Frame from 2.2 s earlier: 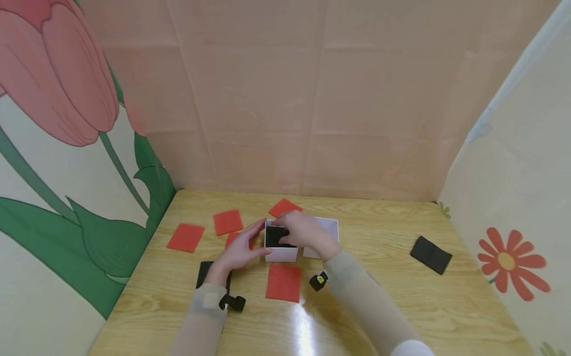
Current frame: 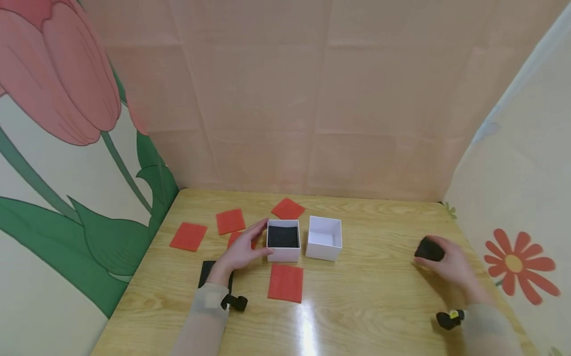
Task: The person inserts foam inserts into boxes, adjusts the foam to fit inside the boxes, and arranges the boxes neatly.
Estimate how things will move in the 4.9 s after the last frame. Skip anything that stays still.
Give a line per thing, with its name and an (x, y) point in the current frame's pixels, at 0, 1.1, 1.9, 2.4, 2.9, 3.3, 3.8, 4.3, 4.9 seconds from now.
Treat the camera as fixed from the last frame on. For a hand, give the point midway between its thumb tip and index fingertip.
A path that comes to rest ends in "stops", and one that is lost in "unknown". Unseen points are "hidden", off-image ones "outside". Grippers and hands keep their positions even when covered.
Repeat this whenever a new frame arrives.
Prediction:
black foam insert: (434, 252) (434, 254) (434, 256) (434, 256) (431, 255) (426, 253) (413, 249) (391, 239) (368, 228)
right hand: (432, 248) (445, 254) (444, 254) (442, 254) (439, 252) (435, 250) (420, 246) (399, 236) (377, 227)

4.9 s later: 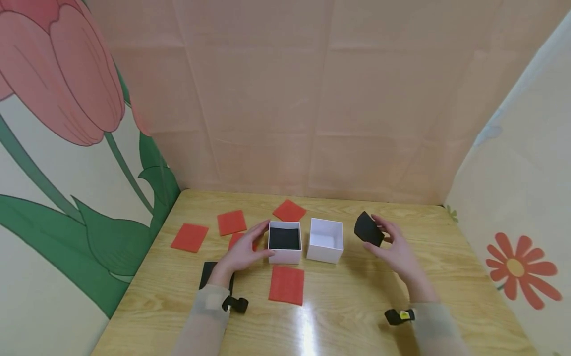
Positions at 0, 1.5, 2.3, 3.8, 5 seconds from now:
black foam insert: (369, 230) (304, 230) (291, 232) stops
right hand: (379, 229) (312, 231) (298, 233) (294, 234) (311, 235)

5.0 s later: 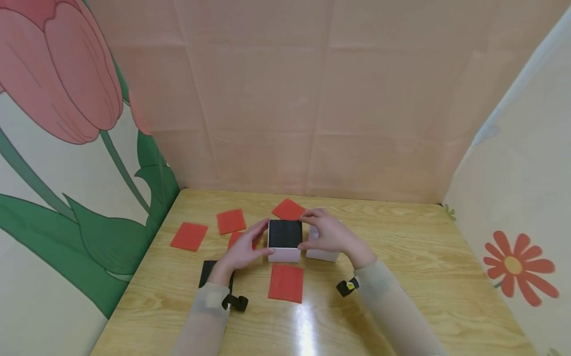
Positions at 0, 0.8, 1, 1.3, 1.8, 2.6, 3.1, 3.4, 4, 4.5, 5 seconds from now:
right hand: (308, 234) (305, 234) (308, 232) (309, 232) (307, 232) (305, 234) (290, 233) (285, 233) (283, 236) (284, 236) (304, 234)

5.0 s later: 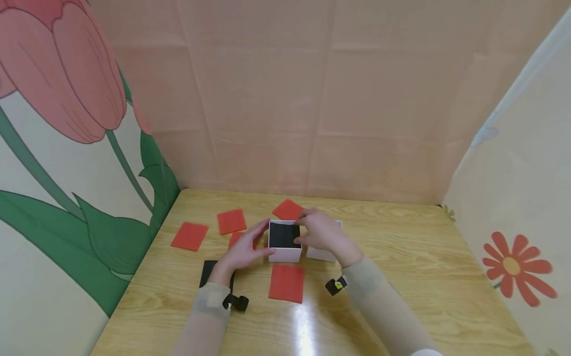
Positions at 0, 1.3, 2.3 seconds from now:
right hand: (305, 234) (295, 232) (283, 237)

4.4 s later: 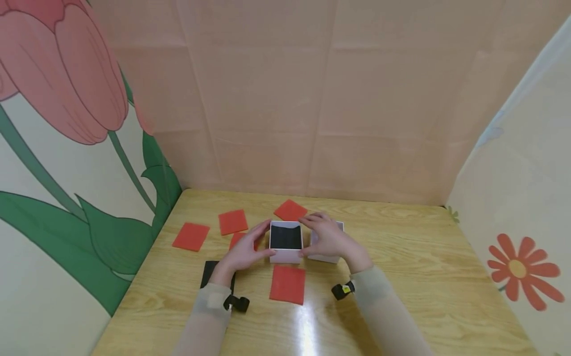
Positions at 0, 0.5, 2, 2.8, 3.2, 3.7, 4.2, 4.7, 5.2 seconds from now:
black foam insert: (213, 275) (213, 275) (213, 275) (220, 278) (219, 278) (220, 275) (228, 260) (262, 244) (283, 237)

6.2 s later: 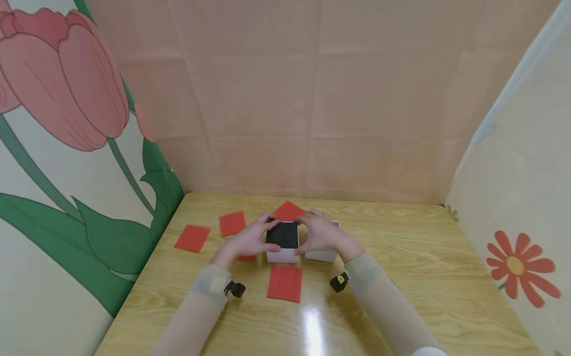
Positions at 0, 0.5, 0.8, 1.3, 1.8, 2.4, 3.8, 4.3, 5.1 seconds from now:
left hand: (291, 234) (287, 231) (281, 234) (282, 237) (283, 237) (302, 236) (305, 240) (303, 241) (289, 241)

